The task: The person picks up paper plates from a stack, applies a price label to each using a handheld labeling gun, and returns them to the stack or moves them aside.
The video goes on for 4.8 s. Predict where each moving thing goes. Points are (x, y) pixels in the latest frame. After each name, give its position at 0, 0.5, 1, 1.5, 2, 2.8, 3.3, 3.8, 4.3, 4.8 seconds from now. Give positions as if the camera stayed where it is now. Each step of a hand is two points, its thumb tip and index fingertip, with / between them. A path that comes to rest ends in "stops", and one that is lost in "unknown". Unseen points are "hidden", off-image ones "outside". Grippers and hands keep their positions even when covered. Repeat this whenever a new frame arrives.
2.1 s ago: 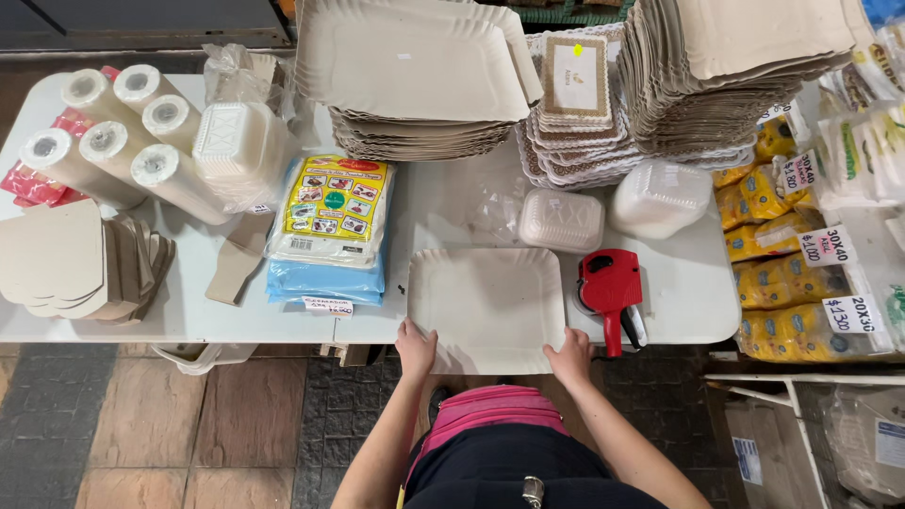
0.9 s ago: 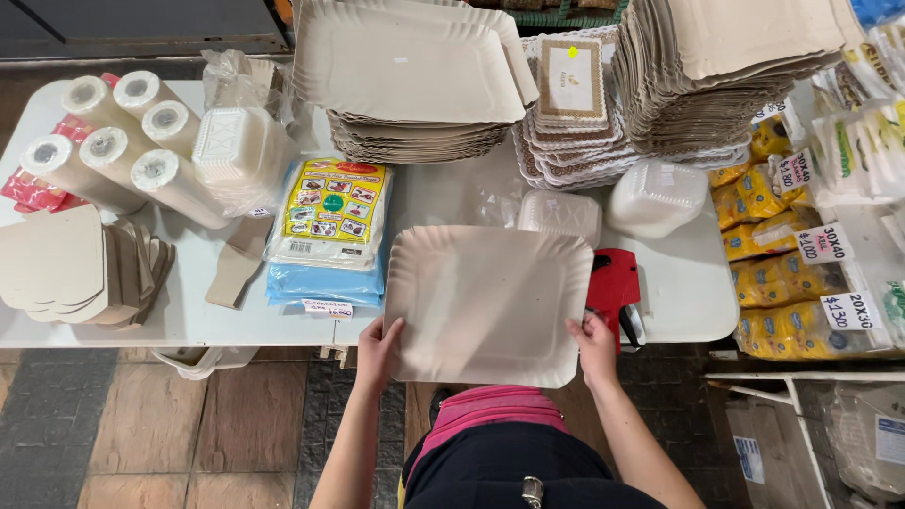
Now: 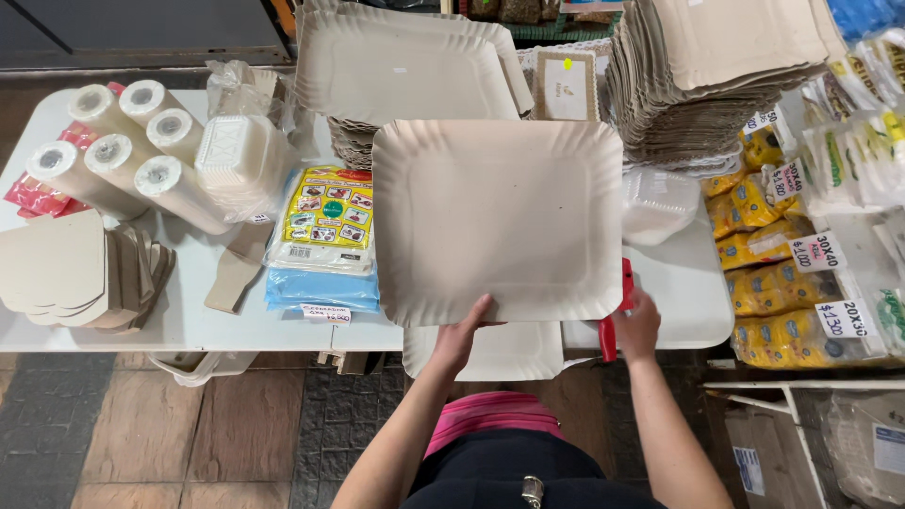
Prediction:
red price labeling gun: (622, 294) (623, 292) (625, 328) (610, 333) (562, 300) (524, 296) (540, 317) (631, 338) (622, 298) (615, 291)
rectangular beige paper plate: (498, 222) (492, 218) (477, 210) (489, 209) (496, 215) (498, 218) (496, 212) (476, 211) (456, 230) (474, 234)
left hand: (492, 301)/(476, 310) (466, 305)/(465, 299) (474, 287)/(488, 307) (483, 285)/(497, 308) (487, 290)/(491, 297) (486, 305)/(484, 302) (489, 289)/(498, 305) (472, 285)/(488, 303) (443, 308)/(442, 313) (453, 315)/(449, 317)
right hand: (607, 291)/(629, 286) (591, 329)/(622, 314) (622, 374)/(635, 351) (619, 401)/(602, 363) (557, 367)/(548, 335) (523, 356)/(525, 327) (555, 376)/(549, 353) (644, 395)/(641, 341) (601, 334)/(636, 325) (590, 320)/(626, 318)

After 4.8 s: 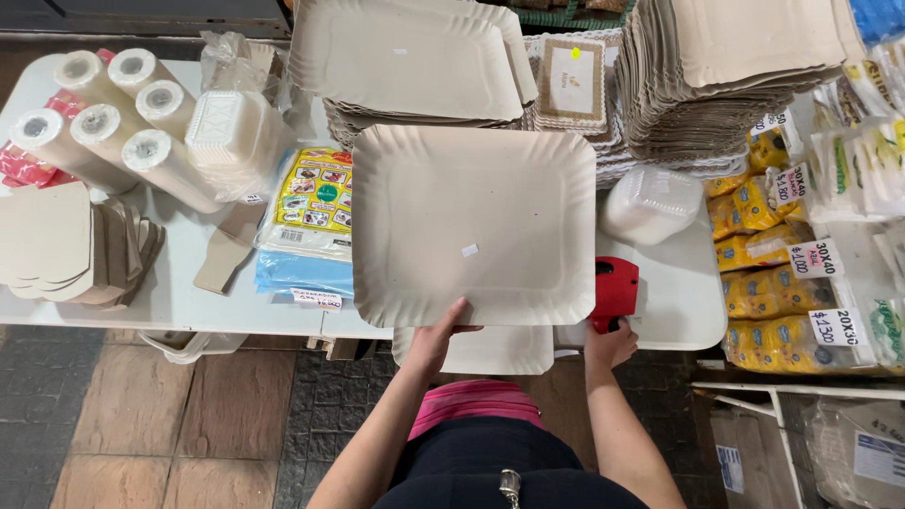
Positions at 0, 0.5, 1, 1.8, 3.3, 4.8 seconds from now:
rectangular beige paper plate: (474, 226) (513, 226) (572, 206) (402, 15) (405, 42) (405, 42)
rectangular beige paper plate: (488, 349) (488, 349) (488, 349) (488, 349) (488, 349) (476, 322)
left hand: (450, 309)/(445, 310) (494, 305)/(502, 317) (434, 266)/(389, 219) (328, 77)/(302, 25) (421, 307)/(406, 264) (419, 336)/(403, 334)
right hand: (587, 318)/(623, 318) (598, 342)/(567, 329) (639, 344)/(635, 340) (517, 95)/(510, 83) (536, 289)/(559, 258) (539, 339)/(561, 329)

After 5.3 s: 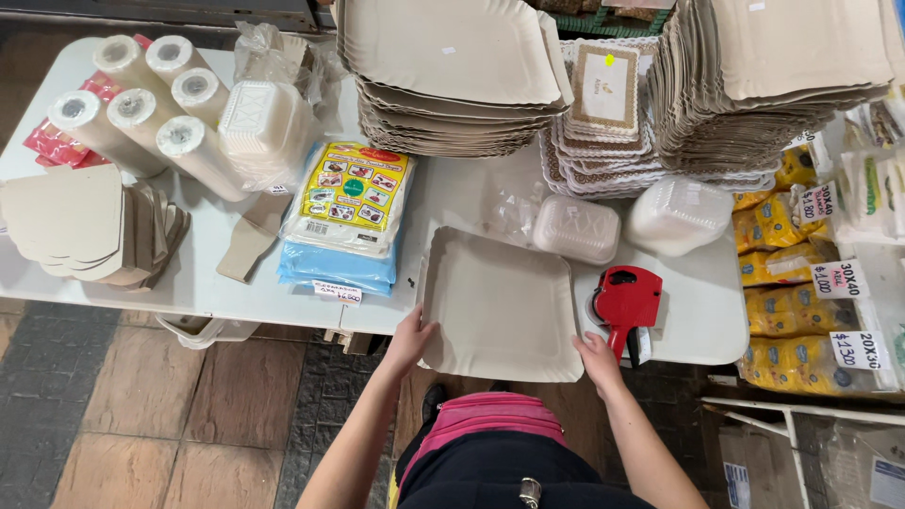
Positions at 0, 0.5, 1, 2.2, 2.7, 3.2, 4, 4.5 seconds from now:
red price labeling gun: (626, 301) (626, 301) (634, 302) (656, 280) (565, 263) (580, 319) (647, 305) (640, 299)
rectangular beige paper plate: (499, 307) (532, 248) (509, 184) (544, 168) (549, 172) (545, 164) (471, 181) (493, 180)
left hand: (439, 324)/(437, 312) (414, 322)/(437, 319) (491, 261)/(484, 283) (507, 260)/(504, 253) (516, 257)/(515, 246) (524, 245)/(522, 233) (457, 277)/(453, 279) (470, 275)/(469, 280)
right hand: (571, 333)/(587, 332) (632, 310)/(633, 298) (634, 296)/(661, 298) (592, 329)/(588, 329) (535, 316)/(540, 302) (554, 364)/(554, 355) (616, 328)/(649, 333) (618, 325)/(657, 329)

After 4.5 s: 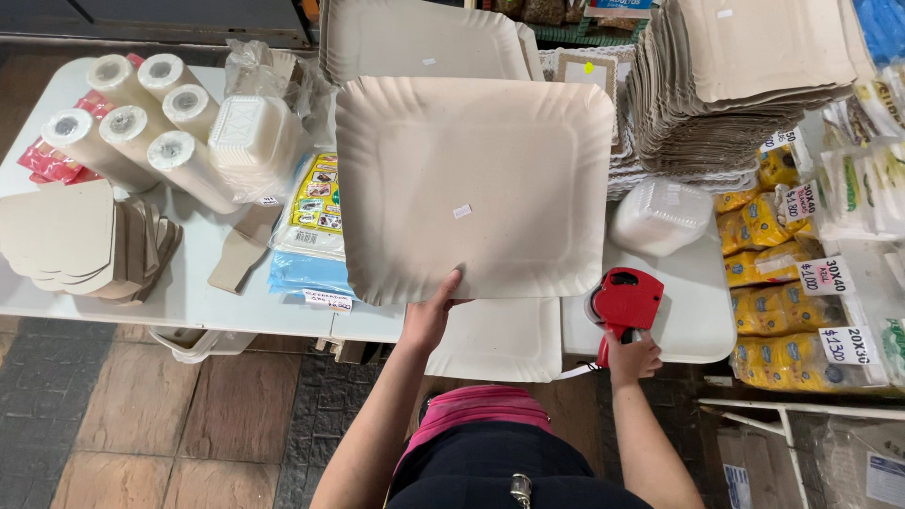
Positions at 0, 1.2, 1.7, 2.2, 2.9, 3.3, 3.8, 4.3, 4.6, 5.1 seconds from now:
rectangular beige paper plate: (474, 189) (425, 54) stops
rectangular beige paper plate: (495, 339) (495, 339) (495, 339) (467, 319) (442, 313) (428, 304) (387, 327) (393, 326) (398, 310) (506, 264)
left hand: (454, 283)/(454, 288) (377, 309)/(387, 298) (417, 340)/(404, 320) (421, 345)/(398, 326) (385, 329)/(383, 319) (400, 323)/(397, 306) (478, 329)/(470, 285) (477, 328)/(455, 280) (389, 308)/(392, 284) (396, 294)/(406, 282)
right hand: (607, 329)/(645, 332) (507, 100)/(496, 91) (541, 280)/(544, 266) (538, 359)/(556, 342) (545, 347)/(549, 336) (523, 328)/(538, 307) (477, 309)/(475, 297) (484, 307)/(465, 306) (537, 331)/(574, 306) (631, 304)/(653, 288)

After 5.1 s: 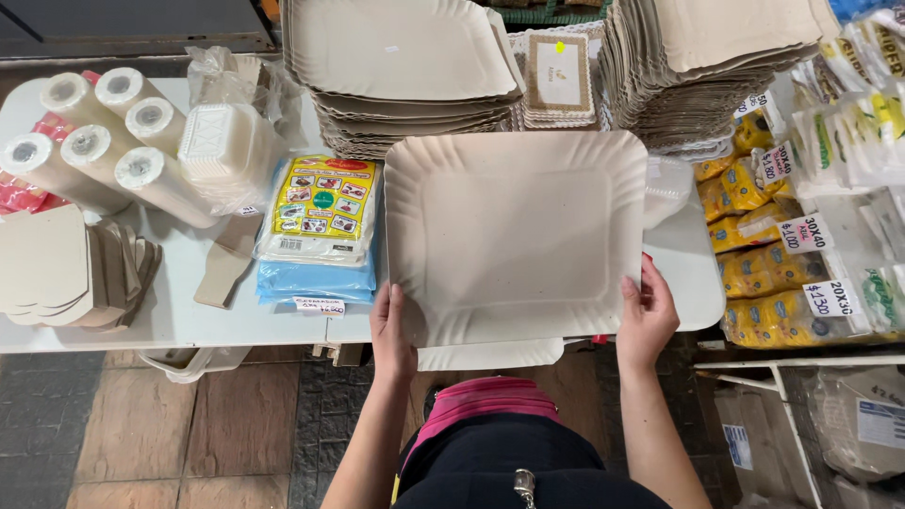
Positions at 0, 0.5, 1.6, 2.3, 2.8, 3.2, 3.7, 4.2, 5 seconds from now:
red price labeling gun: (646, 260) (646, 260) (646, 260) (646, 260) (646, 260) (646, 260) (628, 275) (637, 279) (688, 298)
rectangular beige paper plate: (513, 238) (507, 234) (470, 268) (388, 279) (517, 228) (535, 204) (480, 209) (500, 209) (505, 187)
rectangular beige paper plate: hidden hidden (483, 281) (497, 307) (512, 322) stops
left hand: (390, 290)/(399, 277) (380, 301)/(384, 285) (482, 292)/(477, 302) (368, 316)/(386, 305) (573, 349)/(569, 330) (501, 301)/(508, 288) (469, 278)/(466, 269) (477, 281)/(478, 277) (490, 259)/(487, 254)
right hand: (625, 277)/(646, 260) (613, 280)/(627, 264) (474, 320)/(490, 285) (570, 313)/(573, 292) (506, 313)/(517, 287) (562, 288)/(537, 304) (604, 305)/(635, 305) (603, 312)/(635, 314) (559, 317)/(564, 320)

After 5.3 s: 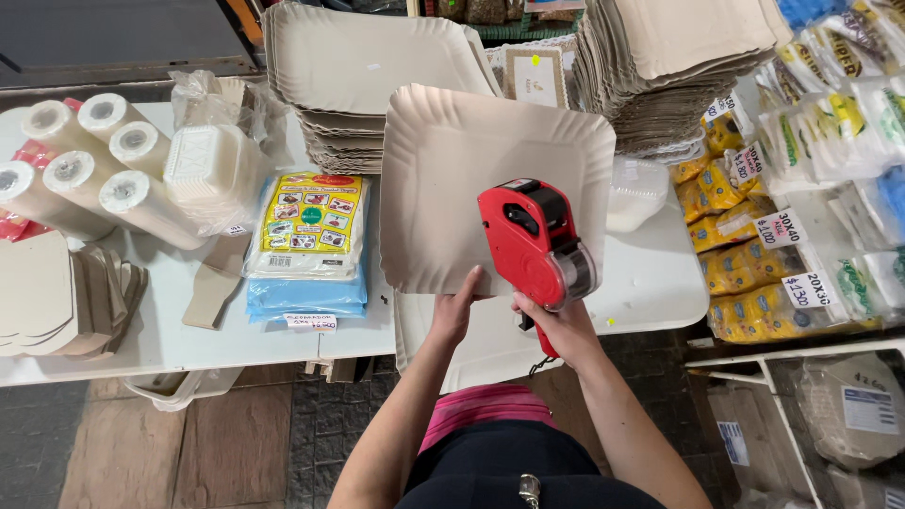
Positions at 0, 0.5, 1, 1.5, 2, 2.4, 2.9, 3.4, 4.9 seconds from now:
red price labeling gun: (536, 246) (525, 262) (676, 306) (665, 317) (586, 298) (568, 305) (562, 302) (615, 298) (611, 286)
rectangular beige paper plate: (492, 189) (492, 185) (440, 146) (375, 68) (378, 79) stops
rectangular beige paper plate: (484, 341) (484, 341) (484, 341) (484, 341) (484, 341) (474, 312) (476, 322) (477, 324) (473, 310)
left hand: (478, 267)/(473, 259) (480, 259)/(478, 247) (441, 227)/(449, 262) (375, 87)/(369, 102) (424, 300)/(398, 285) (438, 348)/(404, 336) (427, 343)/(398, 336) (416, 349)/(394, 339) (407, 343)/(389, 329)
right hand: (512, 289)/(521, 305) (516, 310)/(526, 315) (634, 338)/(632, 335) (621, 352)/(618, 350) (566, 341)/(573, 336) (554, 348)/(562, 339) (552, 342)/(565, 335) (599, 332)/(630, 331) (555, 330)/(565, 326)

